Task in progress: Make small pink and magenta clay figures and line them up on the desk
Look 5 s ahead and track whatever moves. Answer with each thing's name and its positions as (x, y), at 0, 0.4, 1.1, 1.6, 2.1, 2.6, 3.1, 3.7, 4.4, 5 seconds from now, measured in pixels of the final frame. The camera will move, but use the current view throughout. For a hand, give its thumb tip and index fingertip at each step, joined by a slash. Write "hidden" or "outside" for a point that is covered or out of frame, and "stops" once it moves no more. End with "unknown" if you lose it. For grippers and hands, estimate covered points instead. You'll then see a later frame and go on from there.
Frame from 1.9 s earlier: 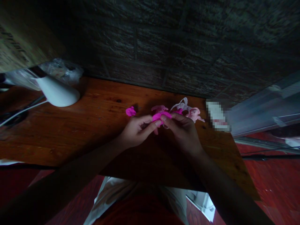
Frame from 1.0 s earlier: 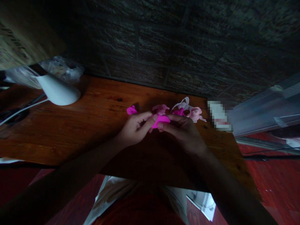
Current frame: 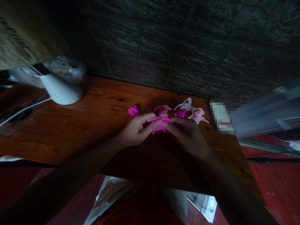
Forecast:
flat magenta clay piece: (161, 124) (162, 125) (160, 121) (163, 119) (164, 123) (161, 128) (154, 141) stops
magenta clay figure: (134, 111) (134, 111) (134, 111) (134, 111) (134, 111) (139, 112) (145, 113) (165, 125) (161, 123) (157, 121)
left hand: (162, 122)/(155, 130) (165, 124)/(157, 132) (164, 121)/(161, 131) (163, 121)/(160, 134) (163, 121)/(159, 129) (153, 117)/(148, 118) (147, 121)/(149, 110) (164, 141)/(170, 120) (164, 127)/(162, 123) (160, 123)/(161, 116)
right hand: (159, 127)/(159, 127) (164, 121)/(163, 119) (164, 123)/(161, 121) (166, 119)/(164, 119) (166, 118)/(163, 116) (162, 125)/(159, 123) (159, 128)/(157, 120) (157, 128)/(154, 128) (157, 128)/(153, 128) (159, 125)/(156, 124)

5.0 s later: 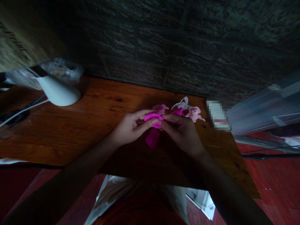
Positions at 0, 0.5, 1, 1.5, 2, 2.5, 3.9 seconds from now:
magenta clay figure: (154, 119) (155, 120) (154, 124) (144, 113) (147, 122) (147, 125) (148, 128)
left hand: (157, 121)/(158, 115) (156, 120)/(159, 116) (153, 119)/(154, 124) (144, 112)/(146, 115) (146, 120)/(150, 120) (146, 124)/(148, 117) (147, 122)/(149, 121)
right hand: (157, 123)/(154, 122) (160, 122)/(156, 120) (157, 121)/(152, 120) (145, 115)/(142, 110) (150, 121)/(146, 120) (150, 125)/(150, 131) (149, 123)/(146, 122)

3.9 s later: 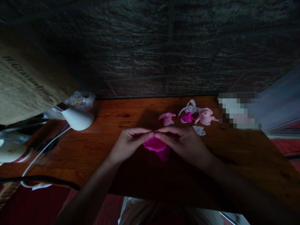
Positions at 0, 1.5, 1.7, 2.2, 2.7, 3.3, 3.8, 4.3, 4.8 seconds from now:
left hand: (154, 136)/(156, 134) (156, 140)/(159, 134) (154, 138)/(157, 136) (153, 138)/(157, 133) (154, 138)/(156, 132) (153, 141)/(160, 143) (158, 146)/(161, 132) (154, 140)/(154, 140) (154, 140)/(158, 138)
right hand: (155, 137)/(152, 136) (159, 140)/(156, 140) (155, 143)/(156, 142) (154, 143)/(161, 149) (161, 137)/(162, 143) (160, 137)/(155, 137) (160, 144)/(154, 136) (158, 140)/(153, 142) (158, 140)/(154, 139)

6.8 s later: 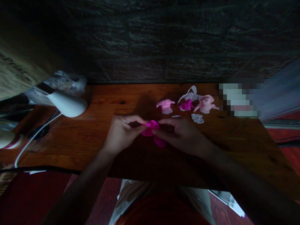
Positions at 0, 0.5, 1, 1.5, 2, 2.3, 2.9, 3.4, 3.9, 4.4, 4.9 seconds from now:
magenta clay figure: (150, 128) (153, 128) (156, 124) (156, 130) (155, 126) (156, 129) (157, 123) (159, 118) (160, 118) (155, 123) (158, 121)
left hand: (148, 126)/(150, 126) (154, 128)/(159, 124) (155, 127)/(156, 120) (154, 127)/(156, 120) (154, 125)/(159, 125) (154, 126)/(159, 126) (152, 123)/(162, 119) (153, 122)/(161, 114) (157, 120)/(162, 123) (153, 123)/(154, 129) (157, 123)/(160, 118)
right hand: (152, 131)/(152, 133) (158, 127)/(155, 130) (161, 118)/(160, 122) (158, 125)/(153, 129) (160, 126)/(153, 125) (158, 128)/(156, 129) (161, 123)/(155, 119) (162, 120)/(156, 116) (163, 120)/(159, 125) (157, 126)/(151, 119) (160, 120)/(156, 120)

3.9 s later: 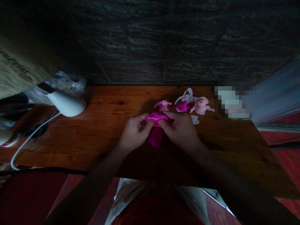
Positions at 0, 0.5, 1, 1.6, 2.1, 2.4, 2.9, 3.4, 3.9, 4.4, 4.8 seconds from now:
magenta clay figure: (157, 118) (152, 123) (155, 121) (154, 124) (158, 118) (158, 117) (156, 122) (157, 123) (157, 121) (159, 120) (158, 123)
left hand: (154, 120)/(159, 123) (150, 123)/(151, 129) (154, 123)/(157, 119) (153, 123)/(154, 124) (159, 119)/(155, 116) (157, 118)/(156, 115) (151, 121)/(154, 122) (153, 115)/(152, 109) (160, 125)/(161, 114) (156, 115)/(161, 118) (158, 118)/(161, 116)
right hand: (160, 120)/(156, 125) (153, 125)/(148, 119) (157, 120)/(154, 120) (158, 120)/(152, 121) (161, 113)/(158, 112) (160, 112)/(158, 112) (158, 119)/(154, 118) (157, 120)/(154, 115) (158, 119)/(154, 110) (164, 115)/(155, 112) (163, 119)/(150, 114)

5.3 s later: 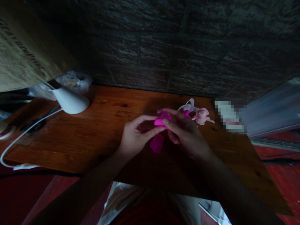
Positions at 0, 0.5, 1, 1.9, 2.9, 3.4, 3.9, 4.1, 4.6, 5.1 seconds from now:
magenta clay figure: (162, 121) (164, 128) (161, 132) (161, 135) (162, 133) (160, 129) (158, 128) (160, 125) (159, 126) (161, 122)
left hand: (166, 130)/(160, 120) (163, 130)/(165, 115) (164, 138)/(165, 126) (160, 131)/(161, 126) (162, 138)/(164, 131) (162, 134)/(163, 129) (161, 127)/(160, 127) (160, 125)/(159, 130) (163, 125)/(160, 128) (164, 121)/(161, 127)
right hand: (161, 119)/(160, 111) (165, 123)/(157, 114) (164, 123)/(163, 133) (166, 136)/(164, 133) (162, 141)/(160, 127) (158, 135)/(161, 118) (155, 136)/(153, 128) (156, 133)/(156, 123) (159, 127)/(153, 123) (164, 119)/(153, 118)

